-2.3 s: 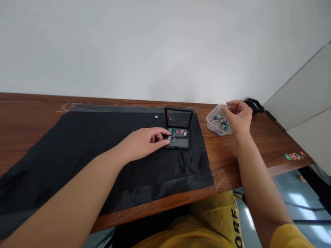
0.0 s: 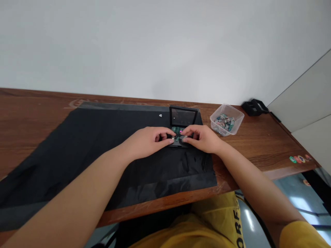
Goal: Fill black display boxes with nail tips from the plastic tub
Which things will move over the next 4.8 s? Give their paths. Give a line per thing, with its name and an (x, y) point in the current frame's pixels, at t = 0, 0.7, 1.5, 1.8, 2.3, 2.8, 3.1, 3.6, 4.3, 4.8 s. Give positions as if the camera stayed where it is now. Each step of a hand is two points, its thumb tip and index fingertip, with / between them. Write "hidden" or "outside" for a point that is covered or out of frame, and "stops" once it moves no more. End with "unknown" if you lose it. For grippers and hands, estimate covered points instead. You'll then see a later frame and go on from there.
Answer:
right hand: (183, 140)/(181, 137) (185, 140)/(180, 138) (182, 139)/(180, 138) (183, 136)/(181, 136) (209, 112)/(206, 114) (219, 110)/(219, 111) (185, 141)/(184, 141) (183, 141)/(180, 139) (186, 138)/(181, 138) (185, 142)/(184, 142)

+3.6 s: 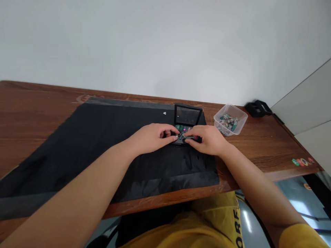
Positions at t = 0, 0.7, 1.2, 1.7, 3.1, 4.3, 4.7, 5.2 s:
right hand: (187, 140)/(183, 137) (189, 137)/(185, 137) (188, 140)/(187, 141) (185, 140)/(184, 140) (224, 130)/(225, 128) (228, 122)/(228, 120) (229, 110)/(228, 109) (192, 132)/(186, 132)

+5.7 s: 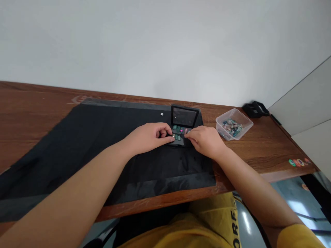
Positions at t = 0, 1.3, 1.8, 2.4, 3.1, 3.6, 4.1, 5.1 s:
right hand: (190, 137)/(185, 138) (189, 140)/(180, 138) (195, 132)/(189, 126) (184, 141)/(182, 139) (186, 136)/(193, 143) (179, 138)/(180, 137) (183, 137)/(181, 136) (189, 135)/(182, 134)

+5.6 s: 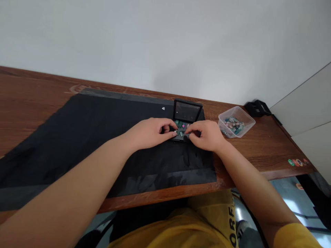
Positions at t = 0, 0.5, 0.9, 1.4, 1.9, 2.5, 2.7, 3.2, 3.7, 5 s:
right hand: (192, 134)/(185, 135) (192, 137)/(192, 138) (189, 137)/(188, 138) (187, 133)/(188, 136) (184, 136)/(182, 131) (185, 136)/(183, 133) (187, 136)/(186, 134) (188, 135)/(188, 131) (188, 136)/(190, 134) (194, 133)/(186, 130)

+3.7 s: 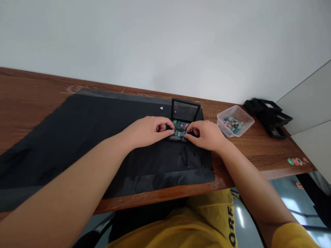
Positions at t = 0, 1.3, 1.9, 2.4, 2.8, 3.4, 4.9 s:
left hand: (173, 132)/(171, 131) (176, 134)/(175, 131) (174, 136)/(161, 133) (183, 136)/(177, 134) (187, 141)/(188, 136) (185, 131)/(184, 130) (174, 119)/(174, 122)
right hand: (187, 135)/(188, 134) (192, 133)/(184, 130) (225, 119)/(227, 117) (222, 127)/(224, 128) (226, 122)/(228, 123) (225, 117)/(225, 115) (209, 116)/(208, 116)

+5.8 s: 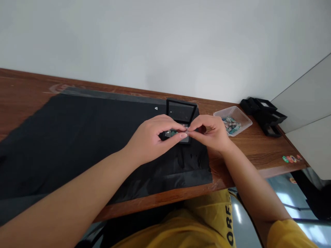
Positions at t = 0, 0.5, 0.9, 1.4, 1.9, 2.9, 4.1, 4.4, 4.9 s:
clear plastic tub of nail tips: (233, 121) (233, 121) (233, 121) (233, 121) (233, 121) (233, 121) (215, 138) stops
pale translucent nail tip: (187, 131) (187, 131) (182, 128) (182, 129) (182, 130) (181, 130) (179, 132) (191, 135) (212, 136)
left hand: (185, 133)/(186, 132) (184, 133)/(183, 131) (179, 128)/(178, 128) (178, 130)/(178, 130) (179, 130)/(178, 130) (178, 130)/(177, 131) (175, 132)/(174, 132) (187, 134)/(187, 137) (208, 137)/(210, 136)
right hand: (184, 133)/(188, 134) (186, 131)/(188, 129) (224, 120)/(224, 115) (219, 126)/(219, 125) (219, 126)/(220, 126) (224, 114)/(222, 111) (213, 141)/(210, 136) (228, 117)/(227, 115) (214, 136)/(213, 135)

